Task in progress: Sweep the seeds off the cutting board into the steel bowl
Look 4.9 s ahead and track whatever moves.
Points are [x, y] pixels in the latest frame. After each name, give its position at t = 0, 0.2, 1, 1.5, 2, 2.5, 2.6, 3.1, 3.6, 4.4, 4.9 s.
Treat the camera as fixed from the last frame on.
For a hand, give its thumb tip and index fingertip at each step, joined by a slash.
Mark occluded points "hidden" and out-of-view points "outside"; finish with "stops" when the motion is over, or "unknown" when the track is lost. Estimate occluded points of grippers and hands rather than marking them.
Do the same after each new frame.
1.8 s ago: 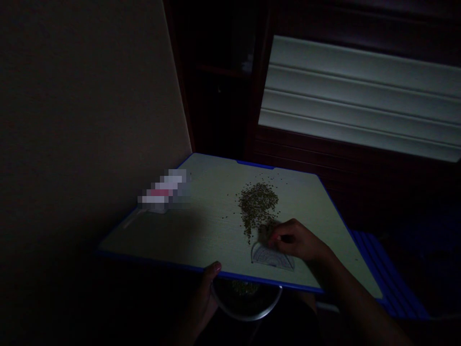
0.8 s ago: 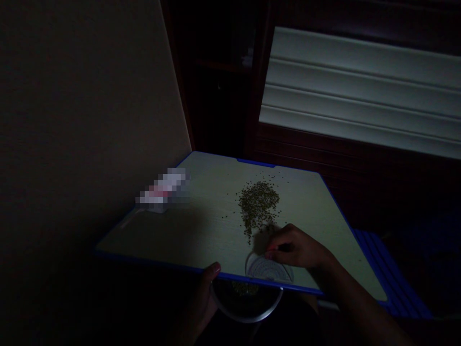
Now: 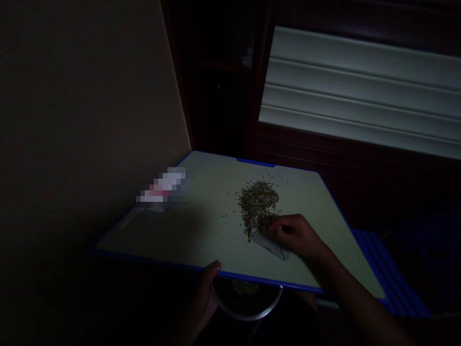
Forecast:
clear plastic protractor: [270, 244] [267, 246] [268, 247] [269, 252] [266, 263] [265, 267] [265, 268] [261, 253] [258, 261] [258, 263] [268, 245]
left hand: [219, 264]/[222, 256] [221, 264]/[226, 254] [220, 265]/[228, 256] [221, 264]/[228, 254] [221, 265]/[230, 257] [222, 263]/[226, 261] [221, 264]/[226, 263] [221, 265]/[230, 256] [222, 263]/[234, 255] [221, 263]/[233, 257] [221, 264]/[228, 254]
right hand: [271, 231]/[272, 238] [268, 234]/[270, 238] [270, 235]/[272, 241] [267, 241]/[270, 247] [264, 254]/[265, 256] [264, 259]/[263, 260] [264, 259]/[264, 260] [260, 242]/[261, 246] [257, 253]/[255, 255] [258, 253]/[258, 256] [268, 233]/[271, 240]

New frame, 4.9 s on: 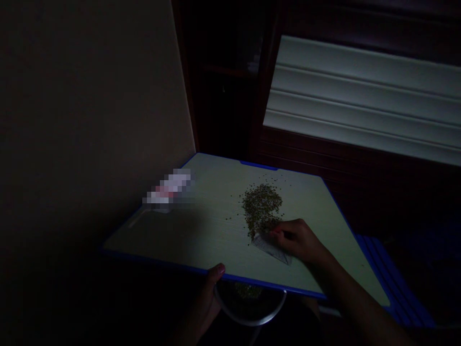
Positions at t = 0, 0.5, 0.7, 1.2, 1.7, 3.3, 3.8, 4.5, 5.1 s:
clear plastic protractor: [272, 248] [266, 249] [265, 255] [262, 259] [261, 268] [270, 238] [267, 244] [267, 254] [267, 260]
right hand: [272, 236]/[275, 243] [266, 239]/[266, 243] [265, 246]/[265, 248] [262, 251]/[257, 251] [260, 261]/[257, 261] [273, 228]/[269, 229] [268, 235]/[266, 237] [267, 246]/[267, 250] [267, 252]/[266, 254]

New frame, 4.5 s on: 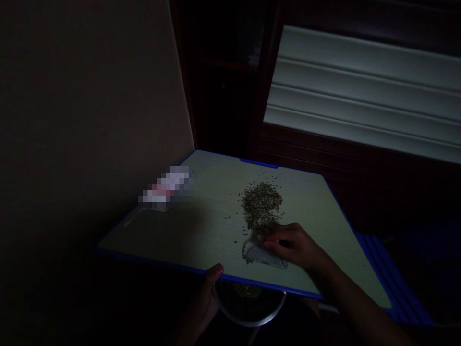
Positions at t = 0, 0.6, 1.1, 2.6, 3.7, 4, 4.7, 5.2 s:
clear plastic protractor: [266, 255] [266, 261] [267, 259] [266, 263] [279, 269] [276, 260] [273, 271] [270, 262]
right hand: [266, 247]/[266, 250] [266, 252]/[266, 255] [265, 251]/[267, 255] [266, 255]/[266, 257] [274, 259]/[276, 262] [273, 248]/[277, 255] [270, 260]/[271, 262] [268, 252]/[271, 255]

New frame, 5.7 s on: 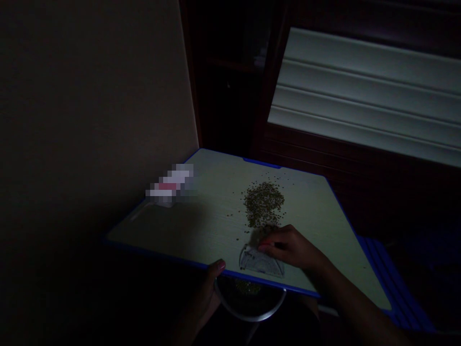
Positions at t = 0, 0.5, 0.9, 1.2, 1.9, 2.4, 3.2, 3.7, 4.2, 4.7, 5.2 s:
clear plastic protractor: [262, 261] [263, 268] [275, 250] [276, 255] [273, 264] [266, 265] [270, 253] [269, 260] [271, 258] [273, 264] [269, 264]
right hand: [262, 253]/[261, 254] [262, 257]/[262, 259] [276, 237]/[278, 243] [273, 244]/[277, 250] [270, 251]/[272, 255] [265, 255]/[264, 256] [271, 242]/[273, 247] [268, 250]/[272, 254] [269, 249]/[271, 252] [269, 254]/[271, 257] [268, 257]/[268, 258]

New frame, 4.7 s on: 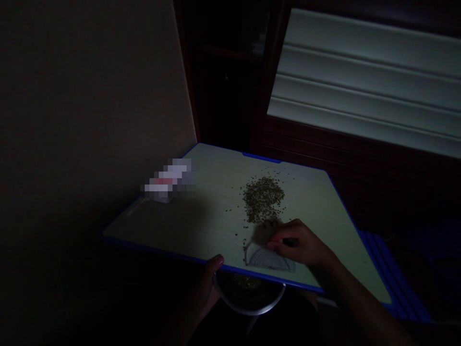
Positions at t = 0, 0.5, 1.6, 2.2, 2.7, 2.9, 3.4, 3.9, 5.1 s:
clear plastic protractor: [272, 259] [269, 259] [265, 254] [268, 263] [267, 244] [263, 242] [261, 246] [263, 254] [262, 247]
right hand: [269, 249]/[271, 252] [267, 252]/[267, 253] [265, 246]/[266, 249] [267, 255]/[268, 256] [268, 234]/[268, 237] [267, 231]/[264, 233] [263, 236]/[262, 238] [264, 245]/[265, 248] [266, 240]/[264, 242]

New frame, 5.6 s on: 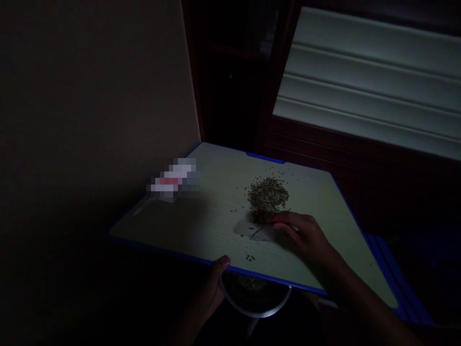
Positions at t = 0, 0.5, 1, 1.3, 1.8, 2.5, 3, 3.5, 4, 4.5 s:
clear plastic protractor: [265, 234] [251, 245] [251, 247] [256, 247] [264, 241] [262, 251] [266, 254] [267, 257] [274, 251] [273, 257]
left hand: [228, 257]/[238, 252] [228, 258]/[238, 254] [228, 258]/[238, 256] [229, 258]/[237, 257] [229, 259]/[238, 256] [230, 259]/[235, 260] [230, 259]/[233, 261] [230, 258]/[234, 261] [229, 257]/[237, 254] [228, 258]/[237, 255]
right hand: [277, 228]/[268, 224] [266, 234]/[254, 237] [263, 235]/[249, 241] [264, 236]/[254, 240] [271, 232]/[265, 235] [265, 240]/[260, 241] [265, 241]/[261, 244] [265, 244]/[262, 248] [273, 237]/[272, 244] [271, 242]/[268, 247]

